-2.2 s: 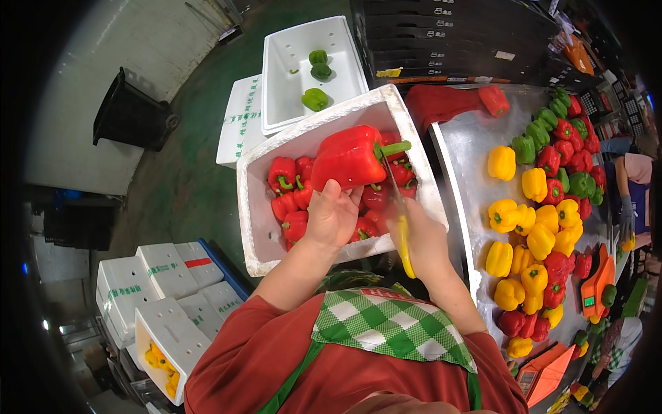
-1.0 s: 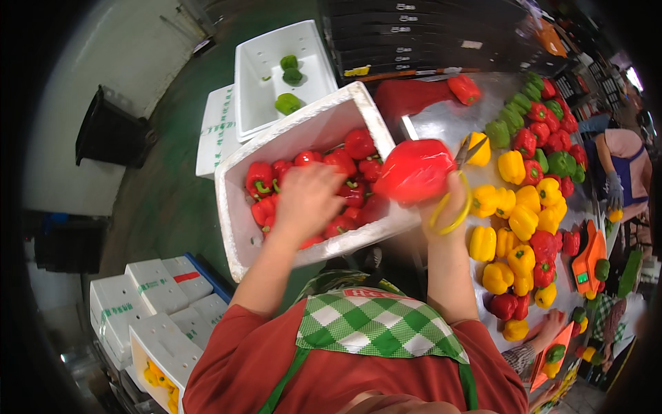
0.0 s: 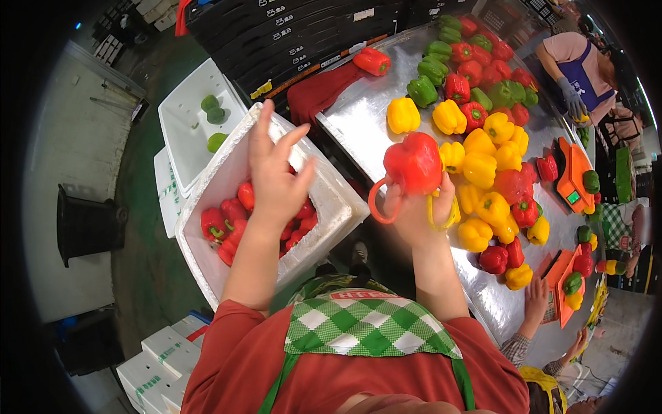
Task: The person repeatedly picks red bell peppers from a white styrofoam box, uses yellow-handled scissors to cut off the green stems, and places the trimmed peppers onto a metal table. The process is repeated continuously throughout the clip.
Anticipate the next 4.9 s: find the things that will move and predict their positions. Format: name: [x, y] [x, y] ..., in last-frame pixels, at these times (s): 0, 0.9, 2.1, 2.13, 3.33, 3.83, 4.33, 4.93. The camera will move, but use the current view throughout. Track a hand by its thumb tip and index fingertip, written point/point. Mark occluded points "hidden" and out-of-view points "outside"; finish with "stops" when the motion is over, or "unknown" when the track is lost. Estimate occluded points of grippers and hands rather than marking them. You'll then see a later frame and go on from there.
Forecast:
yellow-handled scissors: [429, 191] [441, 196] [521, 186] [522, 185] [412, 166] [411, 168] [339, 194] [341, 206]
red bell pepper: [414, 164] [396, 189] [507, 180] [508, 180] hidden hidden hidden hidden
red bell pepper: hidden hidden hidden hidden [270, 247] [253, 220] [243, 198] [243, 186]
left hand: [310, 157]/[297, 121] [379, 182]/[371, 143] [243, 186]/[223, 164] [242, 186]/[223, 166] [270, 260]/[273, 229] [263, 238]/[244, 206] [205, 219]/[245, 180] [206, 210]/[244, 174]
right hand: [447, 169]/[409, 152] [415, 212]/[425, 180] [508, 181]/[528, 183] [514, 183]/[531, 184] [394, 179]/[400, 157] [390, 183]/[395, 160] [320, 220]/[321, 175] [324, 224]/[327, 185]

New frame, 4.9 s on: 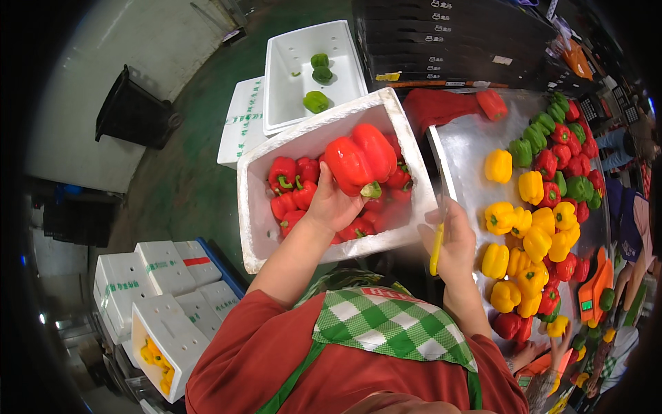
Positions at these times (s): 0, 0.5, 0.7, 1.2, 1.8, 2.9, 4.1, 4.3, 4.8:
yellow-handled scissors: [441, 223] [429, 208] [418, 211] [444, 225] [421, 219] [462, 205] [528, 229] [504, 210] [498, 211]
red bell pepper: [360, 159] [396, 195] [391, 204] [365, 170] [371, 176] [386, 181] hidden hidden hidden
red bell pepper: [305, 195] [305, 195] [305, 195] [305, 195] [305, 195] [305, 195] [305, 195] [314, 199] [328, 180]
left hand: [314, 161]/[362, 148] [373, 184]/[383, 160] [384, 188]/[391, 169] [333, 160]/[362, 151] [349, 175]/[357, 149] [349, 159]/[390, 168] [309, 192]/[305, 166] [308, 204]/[318, 187] [327, 194]/[325, 165]
right hand: [417, 231]/[438, 199] [412, 205]/[428, 182] [408, 203]/[421, 180] [420, 236]/[439, 201] [408, 233]/[422, 207] [417, 225]/[452, 173] [517, 230]/[530, 218] [494, 215]/[503, 200] [487, 216]/[496, 200]

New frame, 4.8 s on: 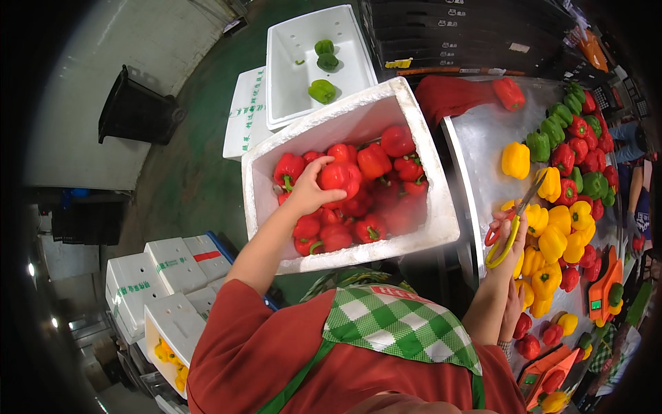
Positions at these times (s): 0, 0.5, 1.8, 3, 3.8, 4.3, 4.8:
yellow-handled scissors: [517, 213] [429, 229] [460, 218] [476, 247] [532, 260] [525, 246] [508, 240]
red bell pepper: [338, 179] [344, 164] [371, 176] [455, 229] [525, 269] [502, 266] [502, 266]
red bell pepper: [289, 170] [289, 170] [289, 170] [289, 170] [289, 168] [297, 164] [356, 166]
left hand: [337, 192]/[335, 161] [303, 161]/[359, 142] [324, 170]/[388, 168] [430, 236]/[431, 223] [285, 174]/[273, 163] [305, 175]/[283, 151] [320, 173]/[352, 152]
right hand: [506, 219]/[515, 201] [417, 243]/[436, 208] [429, 229]/[457, 195] [428, 253]/[487, 215] [522, 258]/[547, 259] [507, 236]/[538, 229] [484, 252]/[510, 213]

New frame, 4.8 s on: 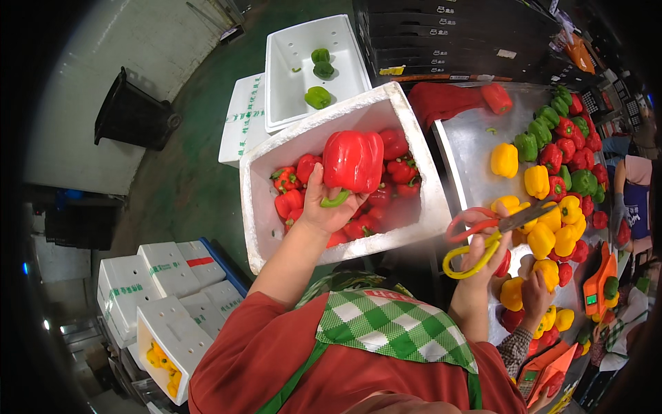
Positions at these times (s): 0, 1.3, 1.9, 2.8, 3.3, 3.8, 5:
yellow-handled scissors: [500, 227] [413, 219] [429, 215] [550, 268] [565, 272] [542, 231] [473, 243]
red bell pepper: [353, 161] [358, 177] [397, 198] [553, 249] hidden hidden hidden
red bell pepper: [337, 161] [337, 161] [337, 161] [337, 161] [337, 161] [336, 160] [390, 155]
left hand: [318, 167]/[348, 149] [350, 193]/[350, 160] [383, 215]/[381, 160] [353, 158]/[349, 154] [333, 183]/[326, 164] [350, 170]/[322, 149] [383, 177]/[374, 121]
right hand: [477, 237]/[499, 203] [410, 230]/[416, 207] [387, 241]/[439, 178] [544, 250]/[569, 257] [561, 261]/[575, 269] [529, 224]/[547, 222] [447, 267]/[465, 220]

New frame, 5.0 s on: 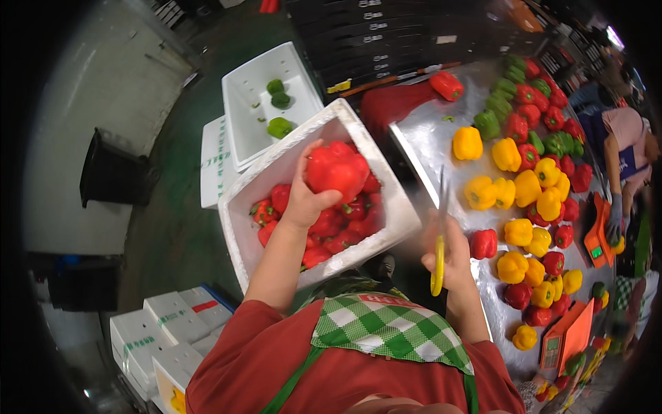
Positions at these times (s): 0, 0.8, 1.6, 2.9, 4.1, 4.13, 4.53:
yellow-handled scissors: [441, 233] [375, 216] [375, 209] [521, 197] [386, 232] [385, 230] [376, 229]
red bell pepper: [336, 172] [310, 170] [296, 181] hidden hidden hidden hidden
orange-red bell pepper: hidden hidden hidden [334, 180] [311, 183] [311, 184] [304, 200]
left hand: [335, 193]/[320, 143] [272, 176]/[315, 154] [270, 194]/[295, 169] [335, 191]/[316, 175] [286, 213]/[306, 183] [288, 216]/[304, 184] [303, 232]/[291, 185]
right hand: [418, 262]/[429, 213] [366, 233]/[379, 200] [362, 225]/[371, 194] [507, 199]/[528, 187] [378, 252]/[385, 212] [377, 251]/[384, 211] [368, 253]/[377, 215]

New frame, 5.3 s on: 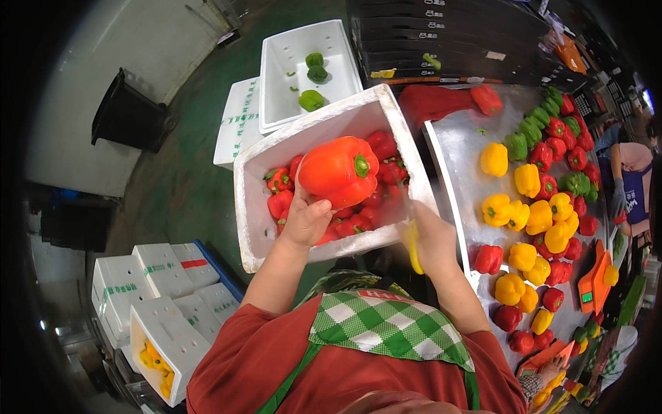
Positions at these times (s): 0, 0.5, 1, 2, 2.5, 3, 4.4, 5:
yellow-handled scissors: [411, 223] [493, 216] [553, 284] [519, 285] [500, 305] [451, 270] [356, 239] [411, 250]
orange-red bell pepper: [338, 172] [464, 208] [554, 258] hidden hidden hidden hidden hidden
red bell pepper: [381, 145] hidden hidden hidden [355, 149] [342, 167] [302, 202] [387, 238]
left hand: [330, 208]/[319, 156] [447, 239]/[460, 168] [396, 150]/[395, 138] [373, 141]/[361, 140] [354, 136]/[361, 139] [302, 162]/[342, 149] [265, 197]/[305, 185] [364, 222]/[384, 195]
right hand: [401, 224]/[410, 202] [480, 233]/[467, 193] [544, 268]/[564, 278] [514, 288]/[520, 277] [494, 310]/[499, 292] [432, 285]/[439, 242] [352, 247]/[360, 228] [364, 264]/[418, 220]

